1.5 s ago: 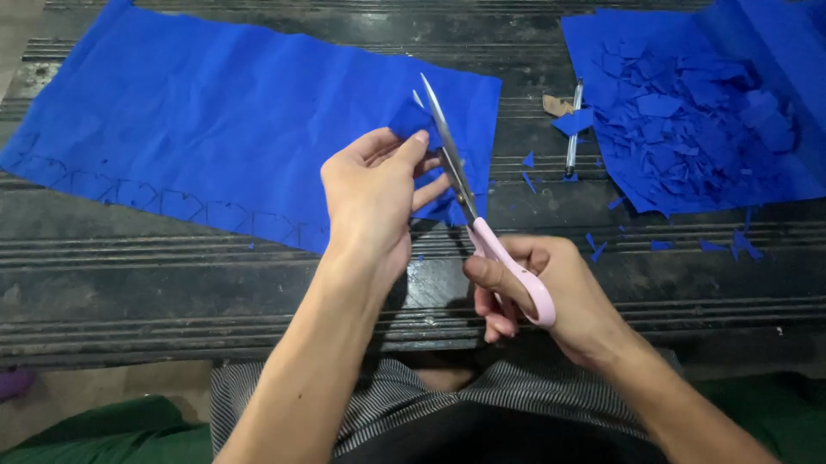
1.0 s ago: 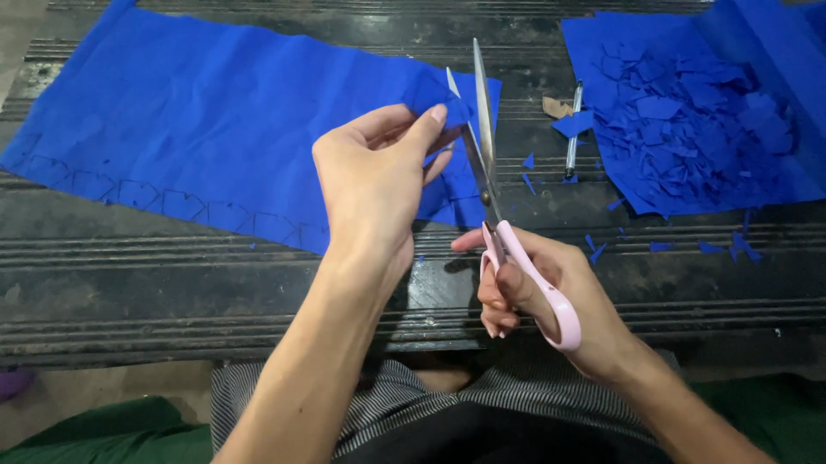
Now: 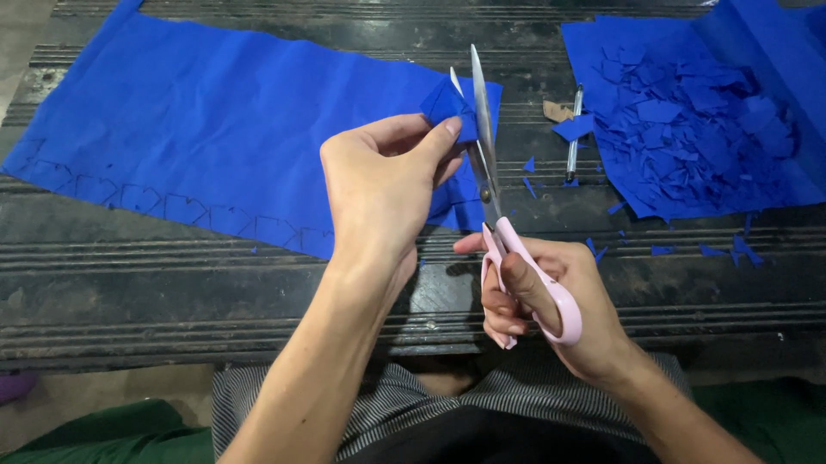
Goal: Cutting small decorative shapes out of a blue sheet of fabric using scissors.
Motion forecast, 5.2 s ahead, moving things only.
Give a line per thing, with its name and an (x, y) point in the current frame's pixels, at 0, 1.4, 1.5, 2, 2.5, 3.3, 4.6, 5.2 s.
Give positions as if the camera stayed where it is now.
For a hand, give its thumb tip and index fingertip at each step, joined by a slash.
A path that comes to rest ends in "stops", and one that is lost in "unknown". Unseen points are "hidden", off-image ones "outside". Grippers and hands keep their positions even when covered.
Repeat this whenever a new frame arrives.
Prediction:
small blue fabric piece: (449, 110) (446, 104) (438, 107) (456, 124) (456, 125) (457, 126) (436, 127) (458, 112)
left hand: (460, 118)/(454, 134) (454, 118)/(433, 116) (447, 116)/(430, 114) (458, 119)/(462, 134) (458, 119)/(462, 131) (458, 124)/(462, 133) (437, 125)/(431, 124) (452, 126)/(442, 116)
right hand: (503, 259)/(454, 253) (493, 265)/(469, 254) (513, 252)/(469, 241) (503, 261)/(461, 243) (506, 263)/(463, 242) (494, 259)/(468, 255) (499, 264)/(464, 252) (497, 276)/(455, 254)

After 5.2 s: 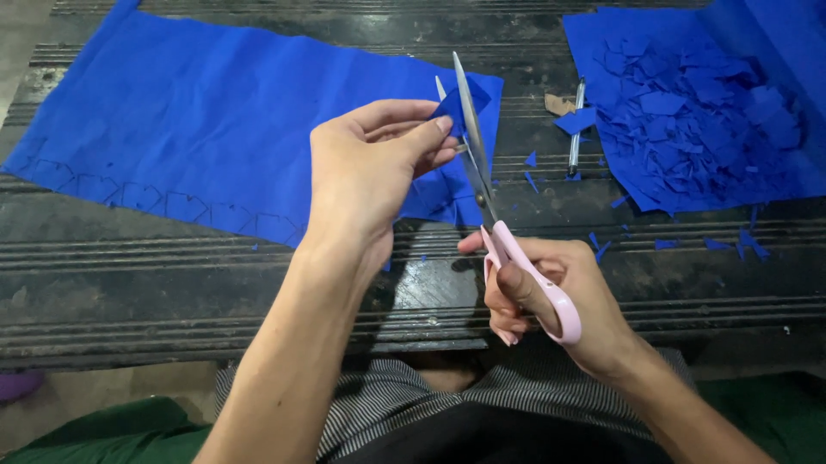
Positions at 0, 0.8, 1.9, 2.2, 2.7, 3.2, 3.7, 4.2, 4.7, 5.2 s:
pink-handled scissors: (489, 217) (495, 213) (492, 215) (491, 215) (489, 215) (484, 212) (476, 204) (475, 204) (477, 207) (479, 210)
small blue fabric piece: (458, 106) (459, 116) (460, 121) (459, 122) (457, 121) (444, 103) (442, 114) (443, 119) stops
left hand: (452, 120)/(441, 110) (460, 121)/(450, 116) (462, 128)/(451, 126) (458, 130)/(450, 126) (457, 128)/(447, 124) (434, 116)/(424, 110) (431, 110)/(431, 108) (436, 116)/(436, 114) (438, 119)/(435, 116) (438, 123)/(435, 117)
right hand: (498, 272)/(456, 250) (512, 265)/(461, 251) (502, 267)/(460, 250) (501, 263)/(464, 255) (496, 263)/(467, 258) (491, 258)/(452, 249) (488, 251)/(445, 238) (486, 253)/(446, 241) (483, 250)/(455, 251) (491, 254)/(458, 256)

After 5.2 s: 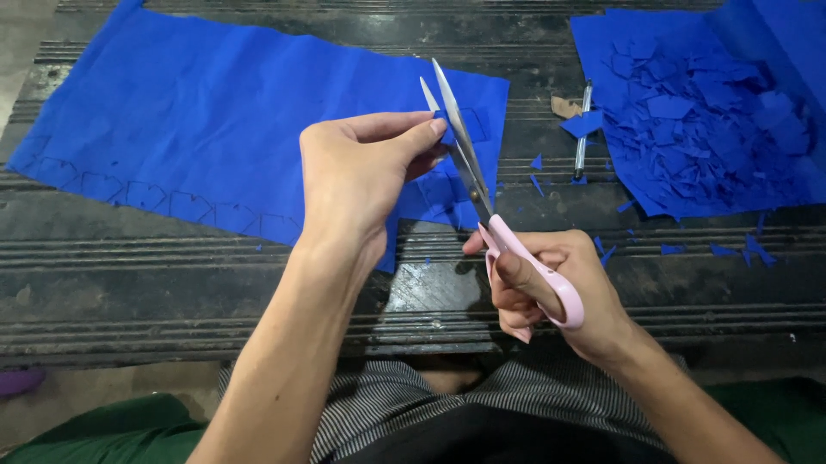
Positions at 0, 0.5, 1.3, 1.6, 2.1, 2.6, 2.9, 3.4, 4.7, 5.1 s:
pink-handled scissors: (485, 213) (499, 177) (498, 115) (490, 112) (469, 121) (469, 117) (474, 118) (474, 128) (462, 195) (466, 195)
small blue fabric piece: (454, 125) (442, 110) (449, 155) (454, 159) (445, 164) (449, 162) (452, 164) (428, 151) (413, 111) (417, 110)
left hand: (445, 125)/(443, 118) (431, 110)/(425, 110) (448, 160)/(440, 154) (444, 165)/(442, 157) (440, 173)/(441, 163) (444, 171)/(446, 163) (449, 173)/(450, 162) (422, 142)/(421, 142) (419, 113)/(410, 126) (425, 112)/(411, 120)
right hand: (498, 257)/(464, 257) (476, 233)/(461, 201) (448, 172)/(465, 130) (449, 171)/(471, 129) (450, 183)/(483, 129) (450, 183)/(482, 130) (452, 181)/(487, 133) (446, 191)/(472, 139) (460, 240)/(431, 228) (467, 240)/(441, 231)

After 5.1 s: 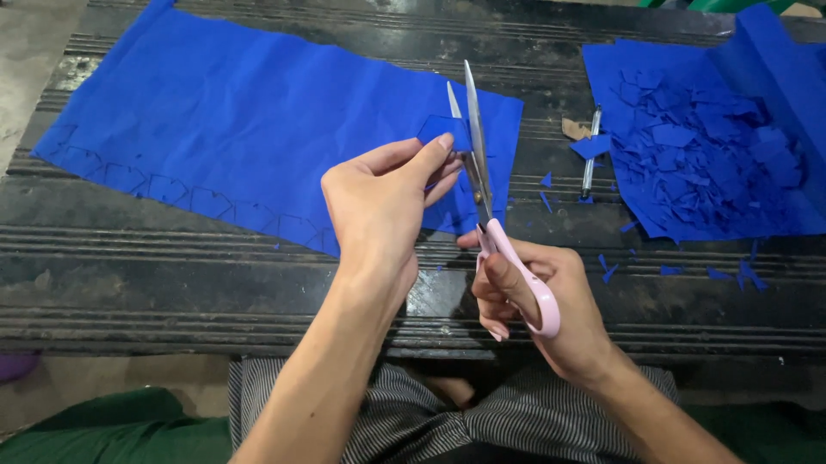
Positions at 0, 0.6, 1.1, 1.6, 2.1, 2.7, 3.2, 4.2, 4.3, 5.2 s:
pink-handled scissors: (485, 214) (484, 218) (483, 221) (479, 229) (507, 207) (507, 189) (550, 163) (714, 100) (675, 103) (538, 139)
small blue fabric piece: (444, 133) (442, 131) (438, 132) (432, 140) (464, 192) (474, 211) hidden hidden hidden hidden
small blue fabric piece: hidden hidden hidden hidden hidden hidden hidden (448, 206) (448, 205) (497, 177)
left hand: (453, 136)/(437, 141) (451, 134)/(438, 139) (448, 136)/(435, 141) (440, 141)/(434, 148) (465, 188)/(459, 175) (460, 195)/(474, 196) (439, 196)/(451, 185) (444, 205)/(452, 199) (446, 199)/(455, 192) (483, 184)/(481, 149)
right hand: (486, 257)/(458, 246) (487, 259)/(462, 254) (483, 264)/(461, 260) (478, 267)/(459, 267) (481, 250)/(477, 231) (472, 233)/(478, 212) (512, 206)/(531, 187) (655, 140)/(687, 141) (628, 143)/(650, 137) (493, 195)/(549, 142)

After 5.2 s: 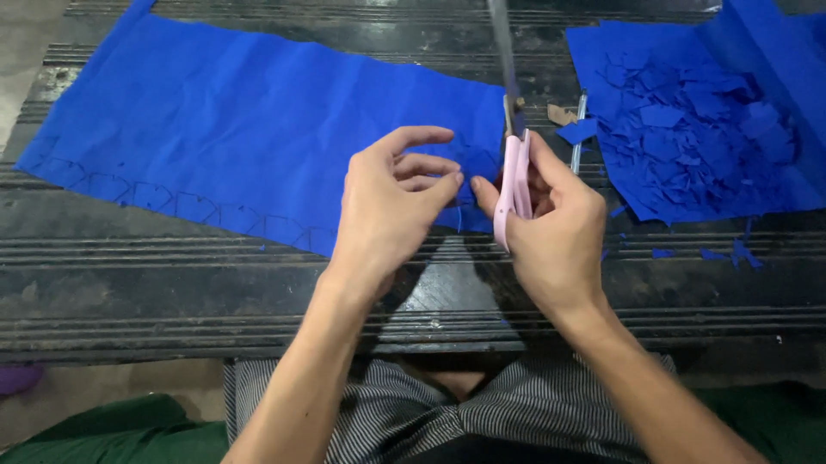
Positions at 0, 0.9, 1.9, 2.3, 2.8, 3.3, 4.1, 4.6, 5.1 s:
pink-handled scissors: (515, 126) (487, 185) (481, 208) (476, 210) (474, 211) (476, 209) (467, 214) stops
small blue fabric piece: (475, 168) (430, 121) (433, 133) (428, 133) (427, 133) (401, 135) (412, 113) stops
left hand: (459, 175)/(457, 140) (443, 119)/(430, 111) (451, 129)/(434, 124) (447, 131)/(430, 126) (445, 129)/(429, 128) (426, 132)/(422, 126) (428, 121)/(407, 153) (430, 118)/(401, 160) (431, 119)/(408, 161)
right hand: (472, 186)/(526, 129) (471, 233)/(454, 207) (478, 258)/(453, 229) (475, 257)/(453, 245) (472, 253)/(451, 249) (467, 256)/(452, 240) (471, 269)/(441, 243) (477, 271)/(442, 247) (477, 270)/(447, 251)

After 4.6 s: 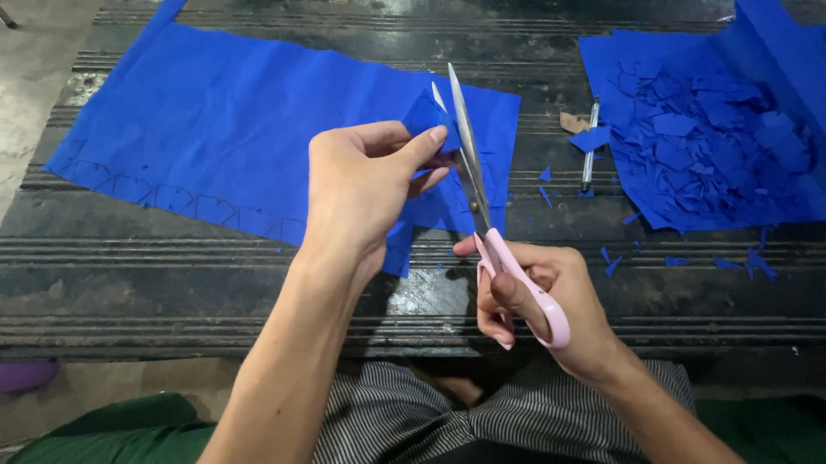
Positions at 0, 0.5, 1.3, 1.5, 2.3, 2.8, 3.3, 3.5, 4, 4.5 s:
small blue fabric piece: (430, 120) (431, 123) (429, 119) (430, 122) (430, 132) (440, 136) (440, 142) stops
left hand: (445, 128)/(417, 169) (446, 129)/(424, 170) (444, 126)/(428, 165) (445, 127)/(435, 163) (445, 136)/(423, 118) (451, 135)/(446, 151) (453, 142)/(450, 158) stops
right hand: (491, 279)/(454, 254) (491, 278)/(459, 258) (485, 272)/(463, 263) (485, 275)/(464, 268) (492, 274)/(460, 245) (489, 280)/(454, 248) (488, 277)/(460, 256) (488, 274)/(462, 263) (486, 276)/(463, 265) (482, 275)/(462, 271)

